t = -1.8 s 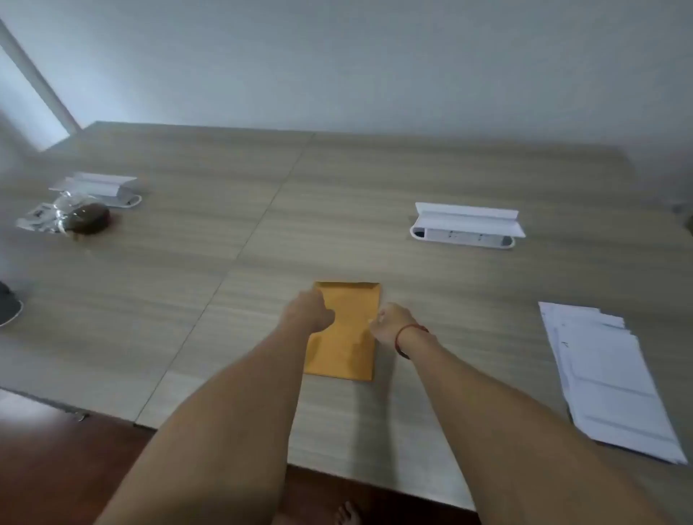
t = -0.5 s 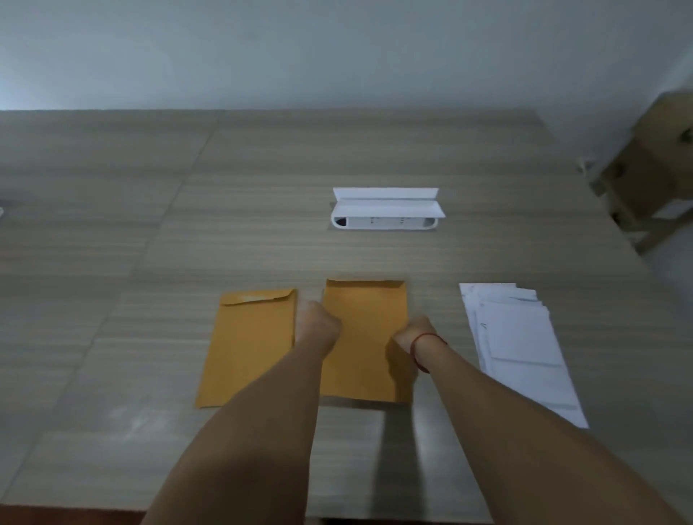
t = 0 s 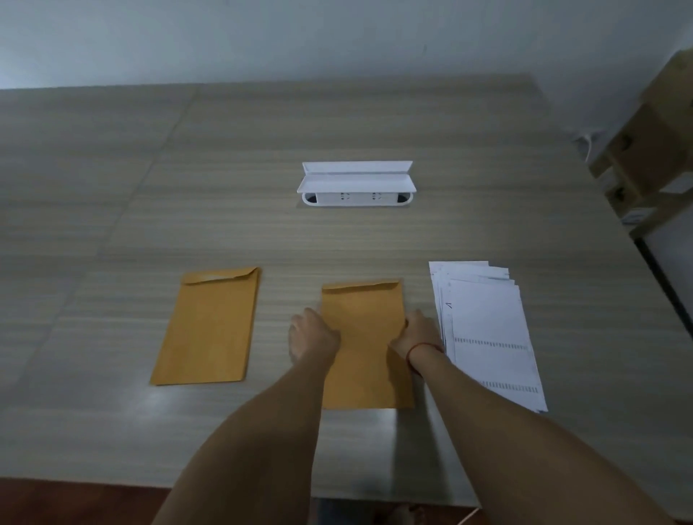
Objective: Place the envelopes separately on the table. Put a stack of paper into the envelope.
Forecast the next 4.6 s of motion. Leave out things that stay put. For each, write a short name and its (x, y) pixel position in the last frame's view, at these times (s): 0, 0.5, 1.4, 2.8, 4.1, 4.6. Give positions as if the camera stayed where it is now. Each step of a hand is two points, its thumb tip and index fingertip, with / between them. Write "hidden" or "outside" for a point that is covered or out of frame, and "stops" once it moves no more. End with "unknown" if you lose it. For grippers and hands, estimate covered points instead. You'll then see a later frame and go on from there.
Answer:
brown envelope: (366, 344) (363, 335) (367, 322) stops
stack of white papers with dashed lines: (492, 342) (492, 342) (493, 350) (476, 356) (477, 366) (479, 363)
left hand: (332, 331)/(317, 324) (346, 301)/(328, 274) (429, 297)/(419, 295) (460, 332)/(443, 315) (468, 338)/(464, 333) (472, 326)/(469, 327)
right hand: (392, 340)/(403, 322) (393, 301)/(396, 268) (499, 291)/(489, 287) (518, 347)/(532, 345) (516, 354)/(532, 346) (511, 344)/(534, 346)

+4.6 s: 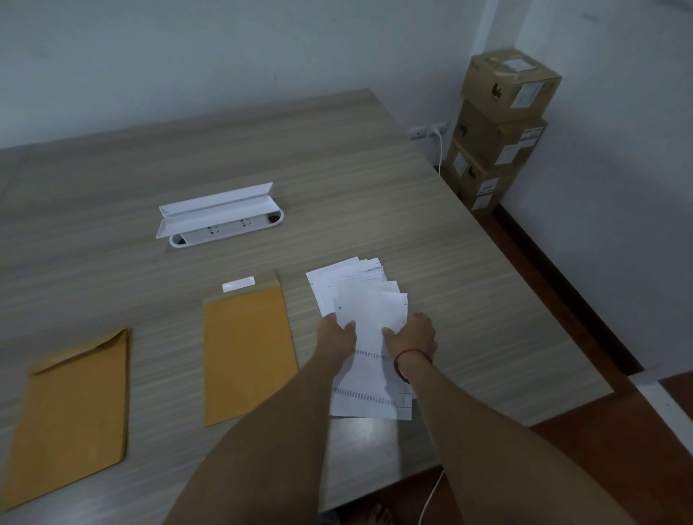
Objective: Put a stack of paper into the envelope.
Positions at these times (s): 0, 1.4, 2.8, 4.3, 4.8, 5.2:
brown envelope: (249, 350) (249, 350) (250, 350) (249, 353) (251, 350) (256, 336)
stack of white papers with dashed lines: (370, 351) (251, 293) (267, 239) (235, 244) (230, 244) (224, 235)
left hand: (350, 320)/(351, 321) (226, 281)/(221, 270) (212, 292)/(217, 288) (231, 293)/(231, 295) (235, 284)/(235, 287) (233, 277)/(236, 280)
right hand: (386, 325)/(407, 320) (270, 283)/(274, 279) (288, 236)/(292, 233) (257, 242)/(260, 240) (254, 239)/(253, 240) (250, 233)/(250, 234)

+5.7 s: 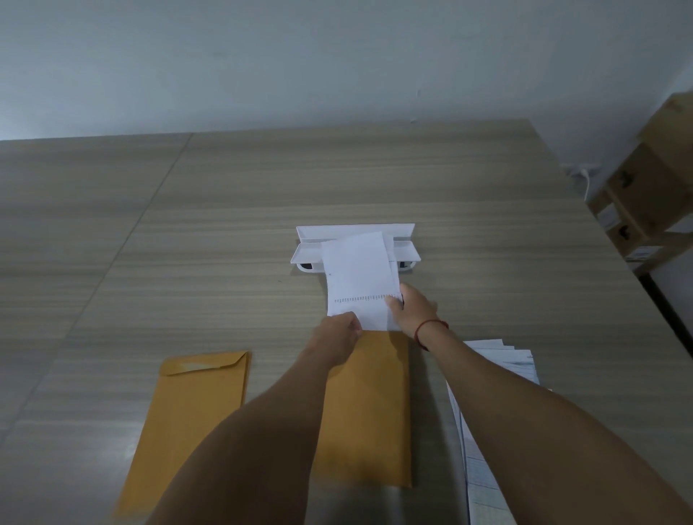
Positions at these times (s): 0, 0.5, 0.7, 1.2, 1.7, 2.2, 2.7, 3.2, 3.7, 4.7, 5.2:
stack of white papers with dashed lines: (363, 292) (358, 294) (357, 295) (359, 309) (363, 319) (368, 327) (368, 330) hidden hidden hidden hidden
left hand: (356, 329)/(357, 333) (354, 326)/(355, 329) (356, 328)/(356, 333) (352, 330)/(354, 334) (353, 332)/(354, 336) (350, 334)/(351, 338) (352, 327)/(353, 328) (350, 325)/(354, 328) (355, 341)/(343, 322) (357, 352)/(342, 317) (358, 352)/(341, 317)
right hand: (391, 294)/(393, 302) (384, 304)/(387, 307) (390, 293)/(394, 305) (391, 305)/(391, 311) (389, 310)/(386, 308) (384, 330)/(374, 321) (390, 327)/(375, 326) (377, 336)/(372, 333) (386, 331)/(380, 332) (372, 328)/(377, 325) (372, 327)/(374, 328)

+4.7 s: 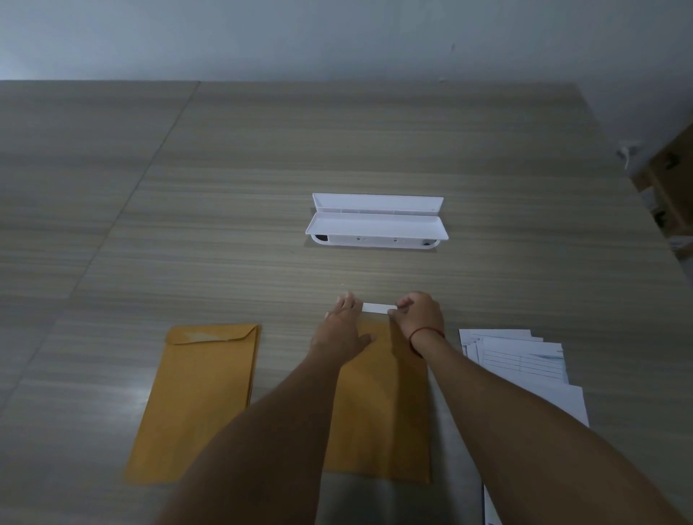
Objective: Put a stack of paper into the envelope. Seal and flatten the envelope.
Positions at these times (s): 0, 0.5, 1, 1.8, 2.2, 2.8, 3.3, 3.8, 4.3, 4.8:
brown envelope: (379, 394) (378, 394) (377, 394) (389, 398) (391, 400) (386, 401) (377, 374) (372, 322) stops
white adhesive backing strip: (379, 308) (377, 309) (401, 299) (425, 280) stops
left hand: (373, 333)/(359, 295) (373, 333)/(357, 294) (374, 334)/(357, 295) (373, 339)/(366, 311) (379, 363)/(383, 335) (366, 370)/(351, 337) (355, 348)/(345, 312) (360, 300)/(353, 272) (281, 357)/(268, 339) (181, 414)/(166, 395)
right hand: (390, 308)/(396, 305) (390, 307)/(392, 308) (416, 305)/(417, 306) (408, 305)/(402, 308) (408, 351)/(391, 339) (411, 363)/(421, 338) (372, 368)/(389, 319) (369, 315)/(380, 278) (328, 355)/(338, 345) (225, 410)/(233, 409)

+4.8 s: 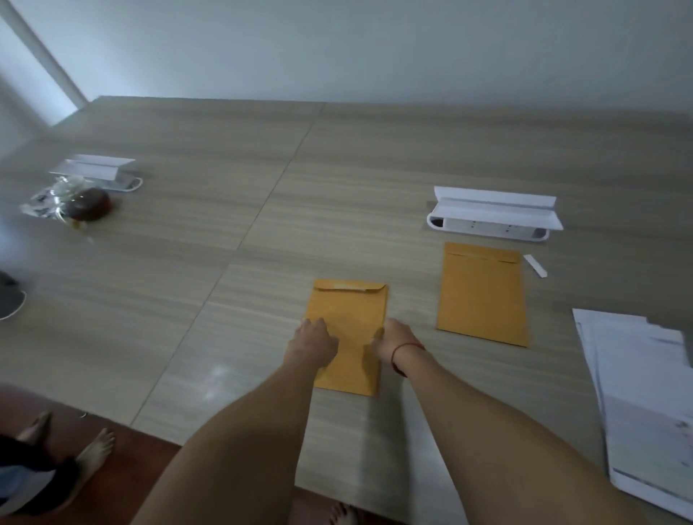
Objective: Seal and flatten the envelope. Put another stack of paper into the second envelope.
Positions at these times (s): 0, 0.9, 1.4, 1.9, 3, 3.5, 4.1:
brown envelope: (344, 336) (358, 346) (493, 422) (522, 455) (533, 450) (541, 457) (541, 457)
stack of papers with a colored table: (653, 424) (653, 424) (653, 424) (653, 424) (653, 424) (614, 414) (614, 419)
left hand: (335, 337)/(319, 324) (325, 323)/(314, 321) (450, 394)/(437, 393) (477, 414)/(460, 397) (526, 382)/(507, 363) (631, 421)/(597, 411) (637, 434)/(602, 404)
right hand: (371, 338)/(375, 341) (388, 338)/(394, 343) (538, 419)/(532, 412) (566, 423)/(565, 414) (594, 391)/(578, 378) outside outside

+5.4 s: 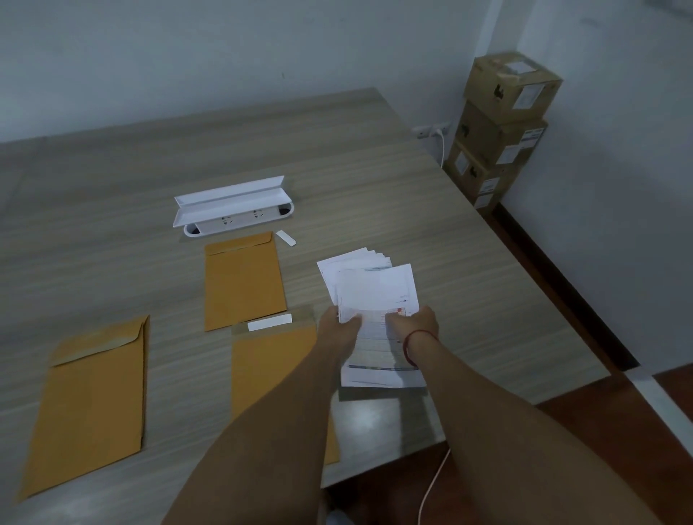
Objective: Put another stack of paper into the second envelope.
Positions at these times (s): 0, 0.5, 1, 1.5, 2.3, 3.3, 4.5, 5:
brown envelope: (281, 395) (281, 395) (281, 395) (281, 395) (281, 395) (275, 399) (267, 385) (259, 380)
stack of papers with a colored table: (379, 326) (371, 321) (349, 328) (293, 339) (280, 312) (288, 268) (266, 280) (262, 281)
left hand: (359, 317)/(358, 313) (365, 305)/(355, 304) (320, 305)/(305, 302) (257, 325)/(250, 319) (236, 308)/(223, 300) (281, 365)/(265, 336) (265, 318)/(262, 325) (257, 312)/(257, 317)
right hand: (386, 316)/(398, 316) (379, 305)/(395, 307) (377, 302)/(378, 302) (307, 317)/(310, 304) (302, 311)/(297, 302) (304, 277)/(307, 267) (287, 286)/(288, 282) (284, 283)/(288, 281)

